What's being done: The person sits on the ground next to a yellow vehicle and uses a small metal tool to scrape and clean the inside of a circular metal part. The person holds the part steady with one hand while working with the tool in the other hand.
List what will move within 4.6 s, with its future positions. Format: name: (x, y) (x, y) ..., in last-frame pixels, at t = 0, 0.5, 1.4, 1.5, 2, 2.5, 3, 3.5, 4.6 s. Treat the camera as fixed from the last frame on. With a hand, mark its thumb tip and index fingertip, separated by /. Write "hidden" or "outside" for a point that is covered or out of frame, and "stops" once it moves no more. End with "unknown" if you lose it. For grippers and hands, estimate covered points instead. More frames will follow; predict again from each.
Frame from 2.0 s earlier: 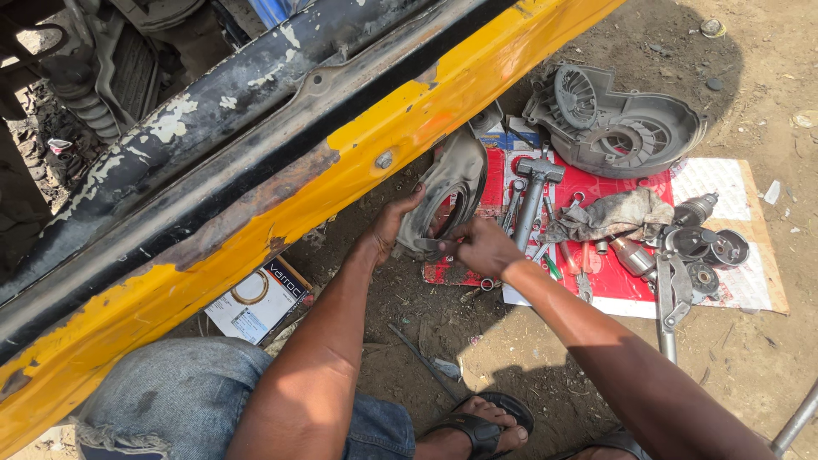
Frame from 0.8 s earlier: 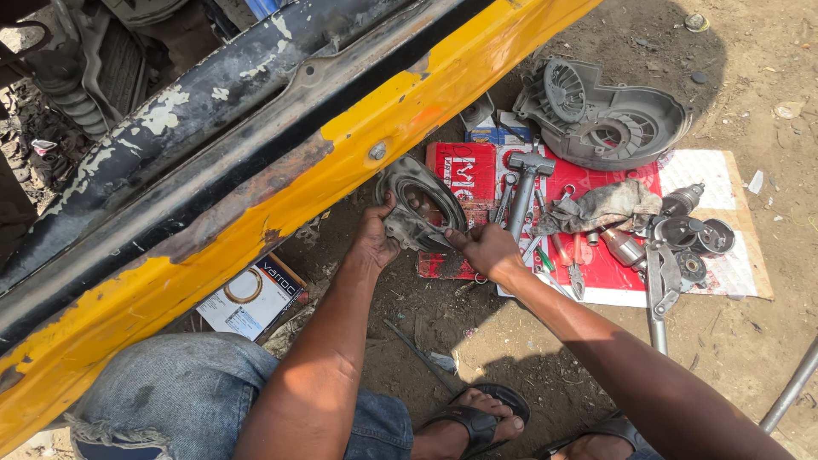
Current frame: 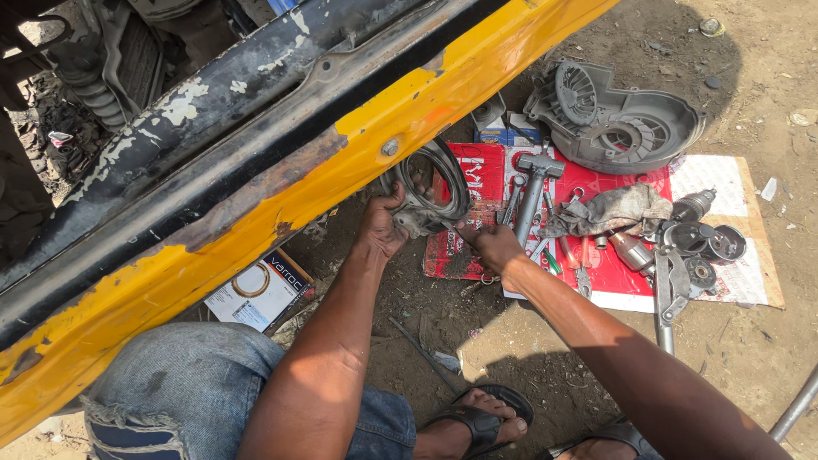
round gray metal housing cover: (426, 187) (427, 191) (431, 192) (429, 192) (431, 192) (432, 194) (434, 201) (436, 205) (432, 219)
small white-handled metal scraper: (454, 226) (446, 222) (463, 220) (459, 221) (452, 199) (445, 207) (447, 206) (450, 188) (446, 201)
left hand: (404, 177)/(420, 174) (411, 181)/(426, 177) (408, 164)/(417, 168) (412, 158)/(417, 163) (424, 156)/(429, 156) (426, 157)/(436, 159) (435, 165)/(445, 168) (444, 164)/(455, 169) (437, 166)/(447, 170)
right hand: (460, 224)/(476, 251) (443, 220)/(469, 245) (466, 218)/(492, 238) (462, 212)/(486, 225) (451, 197)/(475, 201) (444, 205)/(469, 205) (446, 209)/(471, 206) (456, 190)/(478, 186) (452, 206)/(474, 200)

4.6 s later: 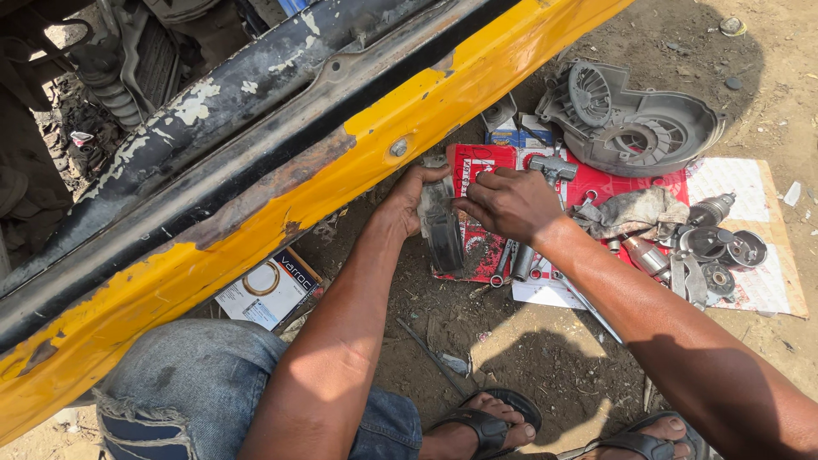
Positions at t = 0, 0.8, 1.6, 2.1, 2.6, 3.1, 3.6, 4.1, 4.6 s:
round gray metal housing cover: (441, 220) (448, 202) (438, 223) (437, 223) (438, 225) (440, 224) (438, 225) stops
small white-handled metal scraper: (455, 202) (481, 201) (473, 234) (459, 258) (454, 264) (459, 258) (456, 252) (453, 269) (456, 268)
left hand: (446, 166)/(456, 170) (470, 164)/(430, 141) (429, 167)/(415, 161) (432, 167)/(423, 154) (437, 167)/(426, 152) (441, 169)/(431, 154) (441, 171)/(433, 158) (430, 173)/(417, 156) (425, 174)/(416, 160)
right hand: (461, 206)/(484, 200) (480, 218)/(487, 188) (486, 246)/(478, 226) (465, 261)/(445, 244) (460, 269)/(443, 249) (467, 262)/(466, 258) (470, 262)/(456, 251) (455, 277)/(449, 273) (452, 275)/(449, 275)

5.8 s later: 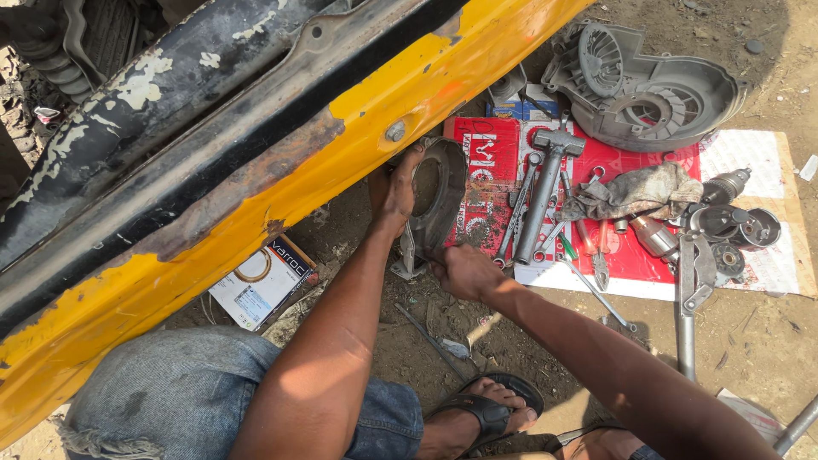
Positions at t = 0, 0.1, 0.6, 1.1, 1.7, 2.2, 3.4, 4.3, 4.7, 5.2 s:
round gray metal housing cover: (432, 202) (429, 202) (429, 201) (430, 201) (430, 203) (434, 201) (427, 202) (424, 204) (425, 204) (440, 185)
small white-handled metal scraper: (437, 259) (438, 250) (439, 240) (432, 245) (432, 260) hidden (429, 263) (422, 265) (429, 270) (445, 237)
left hand: (416, 148)/(409, 139) (412, 149)/(407, 146) (412, 147)/(406, 145) (411, 147)/(405, 147) (413, 148)/(407, 148) (424, 150)/(416, 142) (407, 156)/(405, 164) (391, 155)/(382, 143) (397, 157)/(392, 151) (395, 141)/(401, 142)
right hand: (438, 263)/(430, 253) (430, 254)/(421, 250) (435, 243)/(433, 243) (424, 251)/(434, 262) (426, 249)/(425, 265) (443, 247)/(446, 248) (420, 260)/(419, 261) (418, 274)/(429, 293) (420, 263)/(444, 289) (450, 246)/(455, 238)

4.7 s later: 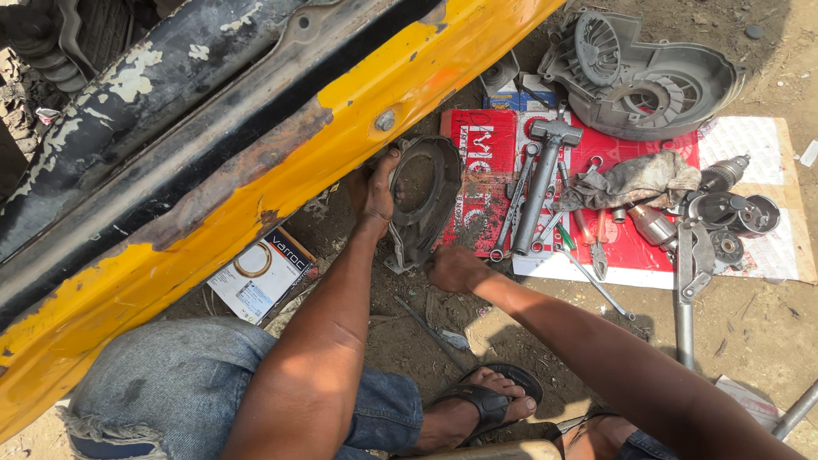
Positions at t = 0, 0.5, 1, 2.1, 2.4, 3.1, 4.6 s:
round gray metal housing cover: (423, 198) (438, 179) (434, 163) (437, 166) (440, 168) (445, 166) (448, 165)
small white-handled metal scraper: (428, 264) (444, 231) (468, 200) (467, 208) (470, 212) (478, 196) (462, 211)
left hand: (394, 152)/(389, 146) (391, 136)/(398, 137) (373, 141)/(391, 136) (385, 145)/(397, 140) (386, 147)/(399, 146) (393, 145)/(403, 143) (395, 145)/(406, 145)
right hand: (419, 257)/(444, 283) (449, 240)/(454, 232) (484, 221)/(477, 198) (473, 214)/(471, 213) (469, 218)/(473, 212) (486, 204)/(481, 205) (462, 214)/(459, 209)

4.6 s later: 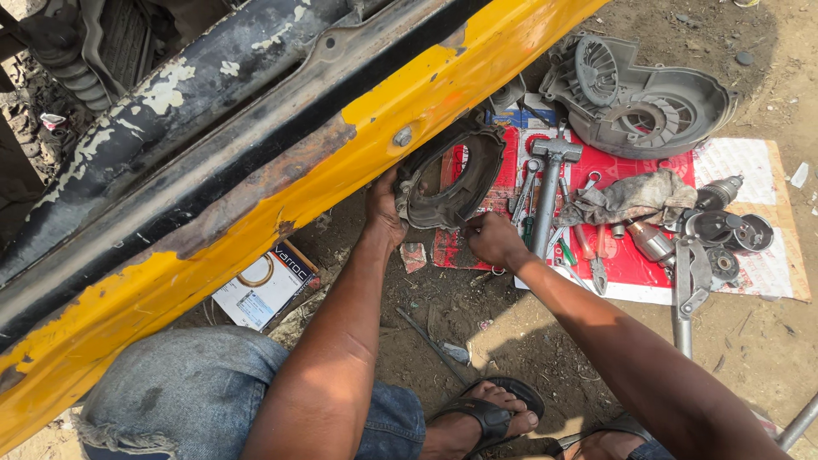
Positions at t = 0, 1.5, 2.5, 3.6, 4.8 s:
round gray metal housing cover: (450, 179) (431, 206) (432, 206) (432, 208) (443, 212)
small white-handled metal scraper: (463, 225) (454, 232) (450, 209) (471, 204) (483, 203)
left hand: (398, 159)/(409, 159) (426, 191)/(423, 193) (425, 194)/(420, 197) (449, 158)/(422, 157) (470, 156)/(440, 149)
right hand: (462, 228)/(460, 223) (458, 241)/(457, 240) (440, 227)/(442, 238) (482, 212)/(478, 209) (499, 216)/(501, 218)

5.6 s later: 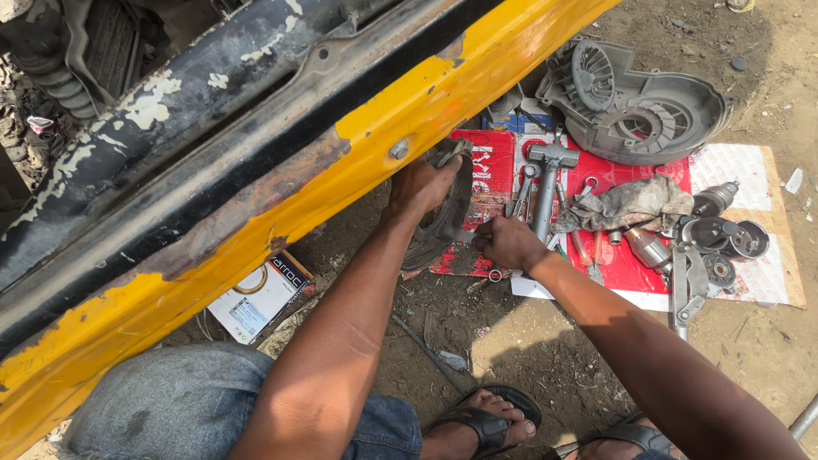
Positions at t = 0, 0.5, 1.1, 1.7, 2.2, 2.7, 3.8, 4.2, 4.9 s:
round gray metal housing cover: (441, 211) (441, 211) (419, 223) (415, 217) (423, 219) stops
small white-handled metal scraper: (469, 238) (473, 207) (473, 191) (467, 221) (475, 209) (472, 217) (464, 224) stops
left hand: (461, 157)/(437, 145) (463, 162)/(438, 153) (462, 194)/(450, 164) (449, 167)/(439, 133) (450, 180)/(446, 165) (441, 180)/(438, 170) (439, 184)/(441, 166) stops
right hand: (477, 239)/(472, 238) (482, 209)/(486, 213) (485, 198)/(490, 195) (482, 226)/(481, 226) (485, 210)/(483, 208) (485, 221)/(492, 229) (476, 229)/(475, 227) (479, 228)/(479, 225) (478, 228)/(480, 219)

